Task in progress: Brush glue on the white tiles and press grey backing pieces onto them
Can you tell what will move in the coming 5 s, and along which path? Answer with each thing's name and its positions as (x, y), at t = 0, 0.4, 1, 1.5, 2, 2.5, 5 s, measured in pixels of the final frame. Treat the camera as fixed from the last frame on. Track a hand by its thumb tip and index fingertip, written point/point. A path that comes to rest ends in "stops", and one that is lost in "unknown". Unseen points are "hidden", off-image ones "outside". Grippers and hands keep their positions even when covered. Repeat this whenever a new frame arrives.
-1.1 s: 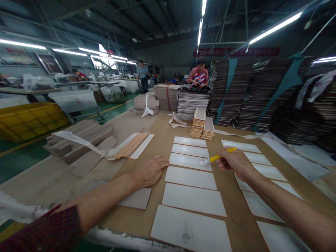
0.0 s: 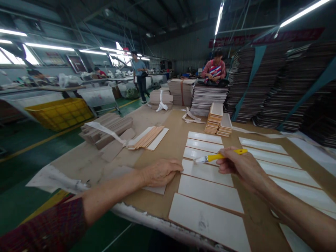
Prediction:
yellow-handled glue brush: (218, 157) (205, 159) (213, 165) (237, 169) (256, 174) (223, 164) (246, 193)
left hand: (173, 171)/(184, 174) (173, 174)/(184, 177) (177, 176)/(183, 179) (178, 176)/(182, 179) (178, 176)/(183, 178) (177, 177)/(182, 180) (172, 207)/(181, 202)
right hand: (221, 152)/(220, 154) (206, 156)/(206, 158) (215, 160)/(215, 162) (238, 163)/(239, 167) (257, 168)/(258, 172) (225, 158)/(225, 162) (245, 187)/(244, 189)

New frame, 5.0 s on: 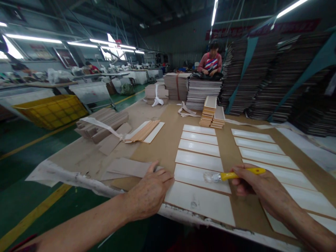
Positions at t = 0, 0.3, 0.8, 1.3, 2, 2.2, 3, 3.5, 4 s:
yellow-handled glue brush: (233, 176) (248, 179) (257, 170) (215, 168) (203, 166) (214, 168) (251, 176) (230, 172) (257, 177)
right hand: (231, 170)/(231, 173) (246, 173)/(247, 176) (264, 164)/(256, 168) (218, 162)/(214, 166) (203, 163)/(201, 164) (214, 164)/(212, 166) (254, 172)/(248, 173) (233, 169)/(228, 171) (257, 171)/(252, 173)

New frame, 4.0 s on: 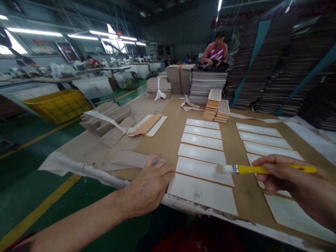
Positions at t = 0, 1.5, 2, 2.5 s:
yellow-handled glue brush: (260, 169) (236, 196) (268, 205) hidden
left hand: (166, 184)/(176, 183) (167, 195)/(173, 198) stops
right hand: (261, 163)/(255, 165) (240, 186)/(231, 190) (270, 196)/(264, 198) unknown

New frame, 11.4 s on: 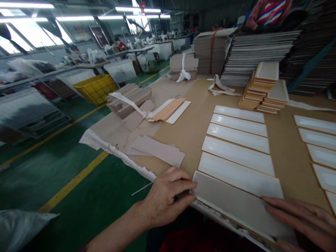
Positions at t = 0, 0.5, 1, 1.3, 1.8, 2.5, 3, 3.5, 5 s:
grey backing piece: (236, 206) (236, 205) (233, 201) stops
left hand: (195, 197)/(200, 189) (195, 197)/(201, 188) (192, 194)/(201, 188) (191, 192)/(201, 187) (191, 191)/(201, 187) (191, 191)/(200, 187) (190, 191)/(199, 186) (191, 192)/(200, 187) (216, 240)/(218, 194)

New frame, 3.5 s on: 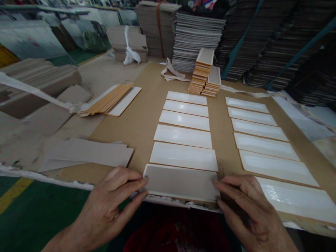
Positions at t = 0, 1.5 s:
left hand: (142, 191)/(150, 183) (169, 226)/(169, 182)
right hand: (224, 200)/(214, 185) (198, 210)/(192, 185)

